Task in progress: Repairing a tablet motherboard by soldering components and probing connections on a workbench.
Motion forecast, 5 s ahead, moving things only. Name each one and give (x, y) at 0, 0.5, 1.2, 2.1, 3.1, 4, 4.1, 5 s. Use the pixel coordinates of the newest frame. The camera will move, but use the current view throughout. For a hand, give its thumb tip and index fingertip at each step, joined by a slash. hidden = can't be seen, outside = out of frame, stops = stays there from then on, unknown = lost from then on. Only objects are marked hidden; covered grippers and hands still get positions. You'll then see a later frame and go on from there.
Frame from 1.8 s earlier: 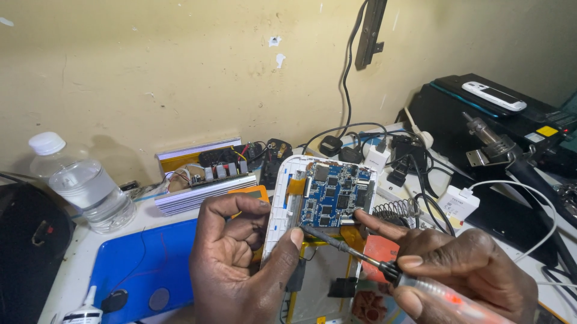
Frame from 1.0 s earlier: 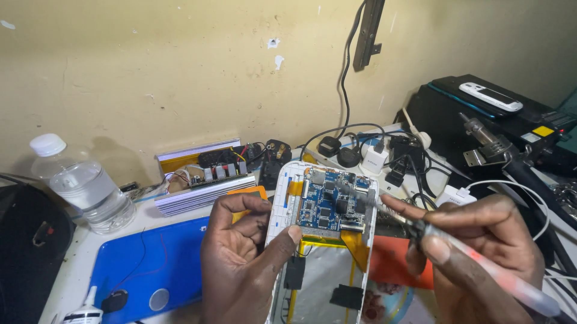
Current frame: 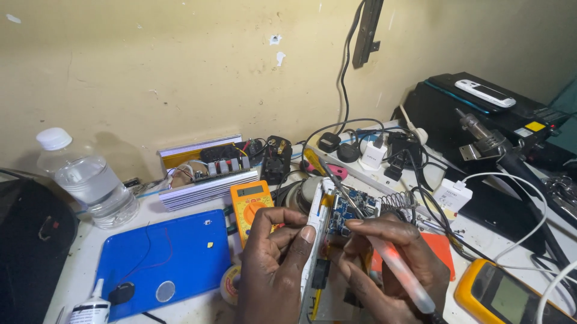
opened white tablet with blue motherboard: (323, 252) (336, 250) (332, 255) (334, 259) (338, 262) (339, 242) (339, 244) (342, 236)
soldering iron with translucent handle: (379, 243) (371, 259) (387, 241) (367, 238) (378, 215) (402, 200) (398, 204) (407, 267)
left hand: (312, 227)/(304, 224) (322, 240)/(307, 229) (313, 235)/(313, 229) (325, 248)/(324, 247) (322, 246)/(315, 254) (322, 226)/(311, 233) (322, 226)/(311, 231) (318, 222)/(309, 225)
right hand: (338, 255)/(352, 219) (333, 249)/(348, 229) (348, 243)/(365, 216) (337, 241)/(343, 216) (346, 231)/(361, 192) (353, 210)/(386, 178) (353, 214)/(382, 180) (402, 273)/(398, 245)

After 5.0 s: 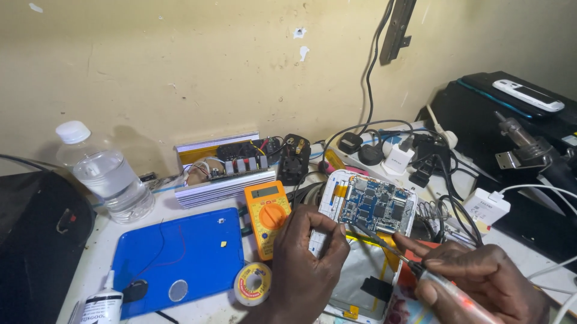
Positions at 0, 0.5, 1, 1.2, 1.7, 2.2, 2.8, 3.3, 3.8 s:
opened white tablet with blue motherboard: (364, 245) (362, 246) (363, 247) (362, 246) (362, 246) (360, 256) (355, 257) (366, 250) (370, 249)
soldering iron with translucent handle: (437, 283) (427, 286) (424, 290) (436, 281) (432, 283) (389, 247) (387, 239) (460, 257) (456, 279)
left hand: (338, 228)/(329, 231) (339, 230)/(329, 232) (340, 229)/(330, 236) (340, 228)/(329, 235) (338, 229)/(329, 234) (337, 232)/(330, 238) (346, 237)/(341, 240) (348, 235)/(338, 236) (350, 238)/(345, 235)
right hand: (430, 290)/(428, 259) (414, 286)/(420, 266) (406, 280)/(413, 269) (418, 286)/(428, 267) (409, 284)/(424, 268) (360, 252)/(364, 214) (363, 238)/(362, 210) (439, 254)/(422, 223) (440, 281)/(436, 262)

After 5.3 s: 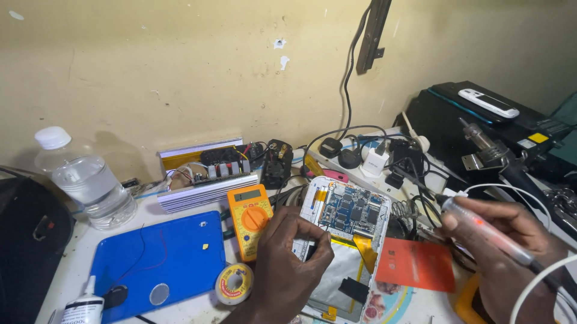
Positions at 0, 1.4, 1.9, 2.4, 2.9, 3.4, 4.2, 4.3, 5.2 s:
opened white tablet with blue motherboard: (343, 249) (343, 252) (334, 254) (332, 258) (335, 266) (343, 274) (347, 278) (347, 278) (342, 276)
soldering iron with translucent handle: (469, 221) (451, 217) stops
left hand: (324, 236)/(319, 239) (316, 230)/(316, 227) (333, 236)/(316, 208) (328, 234)/(303, 209) (327, 231)/(311, 200) (338, 244)/(324, 219) (330, 231)/(335, 212) (327, 230)/(334, 209) (334, 237)/(339, 221)
right hand: (445, 219)/(461, 202) (364, 243)/(362, 220) (361, 240)/(361, 210) (378, 242)/(359, 211) (357, 256)/(359, 215) (380, 231)/(367, 231) (377, 234)/(371, 224) (378, 235)/(372, 227) (380, 229)/(363, 235)

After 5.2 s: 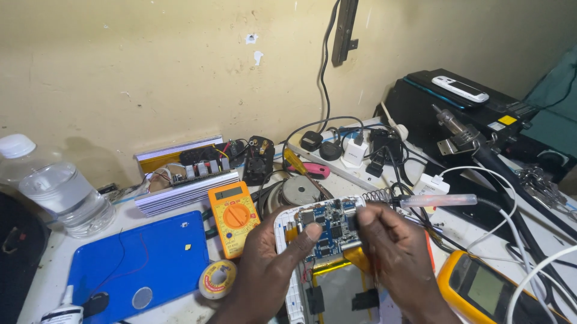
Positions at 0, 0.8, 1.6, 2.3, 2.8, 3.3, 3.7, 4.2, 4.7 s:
opened white tablet with blue motherboard: (328, 265) (252, 215) (294, 243) (296, 248) (299, 248) (301, 250) (297, 243) stops
small screwdriver with dark and white handle: hidden (330, 235) (354, 224) (348, 224) (347, 224) (357, 225) (383, 215) (368, 216) (365, 216)
left hand: (317, 227)/(322, 212) (229, 166)/(231, 160) (294, 197)/(298, 178) (295, 201)/(298, 182) (301, 207)/(298, 185) (304, 216)/(300, 190) (299, 203)/(297, 180) stops
right hand: (363, 217)/(348, 225) (328, 254)/(337, 242) (369, 232)/(380, 227) (366, 234)/(371, 223) (357, 236)/(359, 222) (362, 226)/(358, 217) (389, 220)/(391, 198) (367, 221)/(371, 204) (364, 223)/(368, 206)

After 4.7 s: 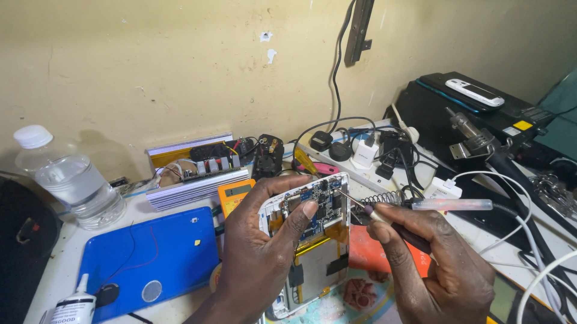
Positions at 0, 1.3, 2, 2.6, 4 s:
opened white tablet with blue motherboard: (309, 243) (289, 241) (303, 235) (313, 237) (305, 247)
blue tablet back cover: (151, 261) (151, 261) (151, 261) (151, 261) (192, 239)
small screwdriver with dark and white handle: (380, 217) (384, 251) hidden hidden (381, 287)
left hand: (311, 201)/(310, 180) (282, 184)/(282, 172) (285, 175)/(285, 168) (149, 186)/(152, 200) (143, 210)/(163, 211)
right hand: (379, 223)/(383, 207) (370, 254)/(373, 249) (344, 254)/(341, 241) (347, 253)/(344, 241) (423, 201)/(427, 240)

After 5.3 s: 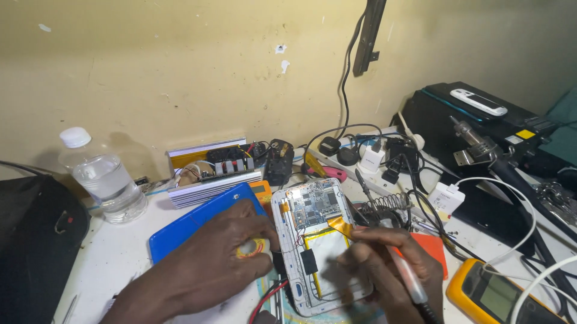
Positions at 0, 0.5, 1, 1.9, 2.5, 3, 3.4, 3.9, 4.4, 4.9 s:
opened white tablet with blue motherboard: (320, 246) (320, 246) (320, 246) (328, 238) (328, 226) stops
soldering iron with translucent handle: (393, 252) (375, 251) (413, 221) (406, 234) (386, 239) (394, 238) stops
solder wire spool with yellow label: (253, 249) (292, 268) (263, 238) (290, 231) (286, 213) (281, 222) (290, 221) (289, 224) (285, 224) (283, 224)
left hand: (264, 261)/(281, 258) (321, 273)/(312, 273) (289, 239)/(281, 245) (298, 231)/(292, 235) (292, 217)/(289, 224) (298, 225)/(297, 227) stops
right hand: (359, 249)/(356, 234) (331, 271)/(338, 247) (442, 222)/(397, 194) (378, 235)/(372, 223) (351, 266)/(362, 231) (354, 268)/(378, 230) (350, 266)/(376, 233) stops

